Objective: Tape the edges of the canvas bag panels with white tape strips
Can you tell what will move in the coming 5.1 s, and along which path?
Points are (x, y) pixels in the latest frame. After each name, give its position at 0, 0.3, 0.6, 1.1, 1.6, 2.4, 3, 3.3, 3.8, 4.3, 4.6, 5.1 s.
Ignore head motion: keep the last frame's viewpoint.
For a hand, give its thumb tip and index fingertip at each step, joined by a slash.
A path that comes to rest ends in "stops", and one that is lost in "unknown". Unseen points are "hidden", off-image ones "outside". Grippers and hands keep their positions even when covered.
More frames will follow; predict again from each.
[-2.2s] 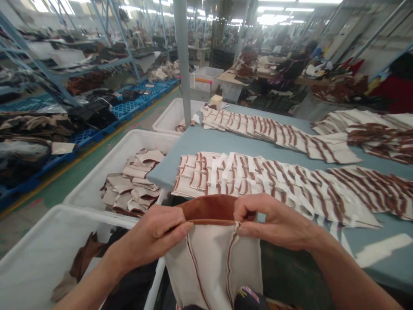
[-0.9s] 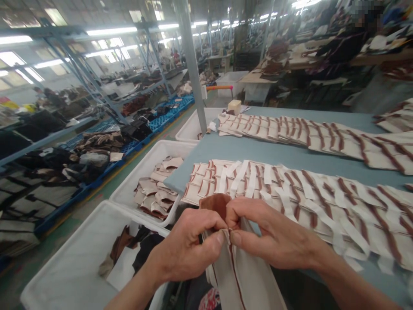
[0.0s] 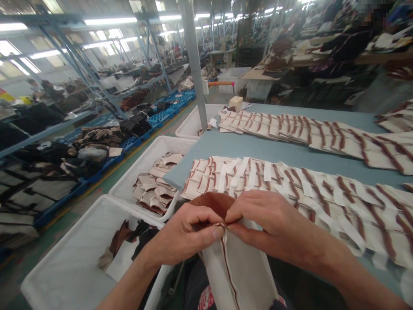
cream canvas bag panel with brown lining: (236, 263) (240, 263) (244, 264) (241, 256) (251, 246) (240, 231) (219, 224) (202, 227) (188, 226) (183, 222) (181, 216) (188, 230)
left hand: (223, 230)/(223, 240) (227, 231)/(228, 244) (223, 230)/(217, 245) (218, 215)/(218, 226) (215, 206)/(220, 215) (214, 215)/(225, 208) (195, 220)/(212, 189) (196, 198)/(197, 213) (193, 201)/(181, 213) (167, 205)/(150, 220) (155, 196)/(167, 201) (181, 208)/(185, 211)
right hand: (227, 221)/(230, 232) (233, 220)/(235, 232) (232, 218)/(232, 226) (228, 207)/(233, 216) (232, 207)/(238, 212) (218, 195)/(235, 211) (210, 188)/(227, 205) (208, 199)/(211, 213) (192, 196)/(200, 208) (213, 194)/(213, 196) (192, 198)/(195, 202) (190, 206)/(196, 210)

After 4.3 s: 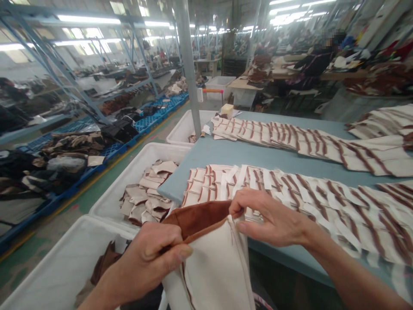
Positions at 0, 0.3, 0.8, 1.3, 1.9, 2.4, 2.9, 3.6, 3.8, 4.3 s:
cream canvas bag panel with brown lining: (212, 263) (214, 259) (226, 277) (230, 292) (239, 294) (250, 290) (247, 271) (230, 271) (233, 274) (230, 271)
left hand: (189, 242)/(169, 265) (177, 234)/(186, 233) (210, 245)/(213, 247) (214, 254)/(222, 266) (221, 247)/(221, 266) (243, 251)/(233, 261) (227, 237)/(228, 248) (228, 225)/(219, 232) (231, 214)/(219, 218) (232, 223)/(222, 230)
right hand: (238, 219)/(237, 221) (223, 232)/(228, 238) (222, 242)/(230, 248) (216, 257)/(236, 252) (234, 247)/(236, 247) (239, 244)/(244, 242) (234, 234)/(239, 238) (234, 215)/(234, 223) (233, 206)/(233, 212) (236, 213)/(234, 220)

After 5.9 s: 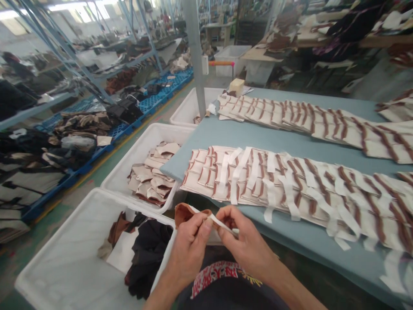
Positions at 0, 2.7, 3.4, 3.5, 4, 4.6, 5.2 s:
cream canvas bag panel with brown lining: (216, 232) hidden (191, 201) (192, 207) (199, 239) (205, 266) (213, 271)
white tape strip: (234, 156) (233, 152) (230, 120) (227, 134) (206, 208) (208, 229) (213, 248)
right hand: (220, 227)/(218, 225) (236, 145)/(239, 143) (234, 138)/(238, 150) (231, 150)/(238, 163) (219, 216)/(228, 226) (237, 215)/(233, 224) (228, 220)/(220, 202)

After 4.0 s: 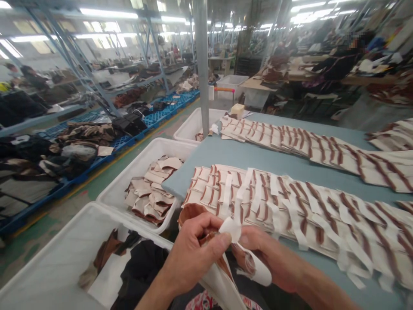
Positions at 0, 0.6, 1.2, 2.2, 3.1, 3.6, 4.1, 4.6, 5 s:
cream canvas bag panel with brown lining: (216, 274) (222, 307) outside (209, 296) (207, 258) (205, 266) (207, 271) (208, 268) (208, 259)
white tape strip: (244, 248) (236, 247) (237, 260) (222, 261) (216, 247) (218, 246) (221, 253) (221, 252) (219, 247)
left hand: (231, 235)/(228, 240) (225, 263)/(225, 256) (236, 256)/(229, 267) (195, 277)/(194, 286) (205, 233)/(199, 261) (205, 236)/(197, 261) (207, 240)/(203, 264) (211, 248)/(211, 259) (210, 249)/(215, 255)
right hand: (236, 247)/(246, 259) (255, 248)/(250, 257) (246, 252)/(235, 231) (221, 257)/(223, 276) (220, 245)/(228, 265) (217, 241)/(225, 259) (217, 245)/(227, 262) (217, 245)/(226, 261) (215, 243)/(224, 257)

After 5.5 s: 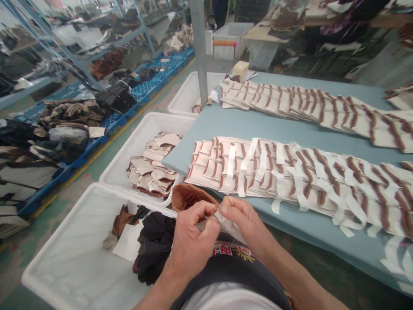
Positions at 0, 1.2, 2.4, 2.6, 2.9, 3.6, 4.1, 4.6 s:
cream canvas bag panel with brown lining: (216, 220) (230, 251) (224, 250) (228, 248) (233, 244) (228, 237) (232, 254) (235, 275)
white tape strip: (227, 224) (242, 255) (232, 258) (235, 256) (237, 257) (244, 254) (247, 266) (253, 297)
left hand: (213, 218)/(220, 225) (211, 220)/(219, 223) (204, 220)/(211, 222) (205, 220)/(216, 221) (215, 224)/(226, 220) (219, 208)/(216, 229) (230, 222)/(221, 238) (237, 243)/(224, 256)
right hand: (218, 207)/(230, 219) (224, 213)/(238, 218) (221, 218)/(226, 222) (222, 220)/(232, 223) (221, 215)/(233, 222) (233, 213)/(240, 227) (237, 219)/(241, 233) (244, 240)/(249, 253)

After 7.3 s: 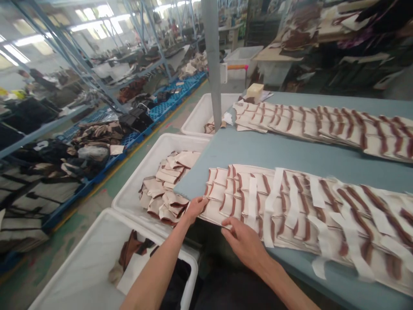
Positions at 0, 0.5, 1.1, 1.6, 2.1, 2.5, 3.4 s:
cream canvas bag panel with brown lining: hidden (210, 194) (203, 191) (143, 194) (163, 252) outside hidden
right hand: (226, 227)/(223, 228) (211, 204)/(211, 199) (220, 204)/(220, 200) (210, 203)/(210, 195) (186, 254)/(175, 249) outside/(215, 302) unknown

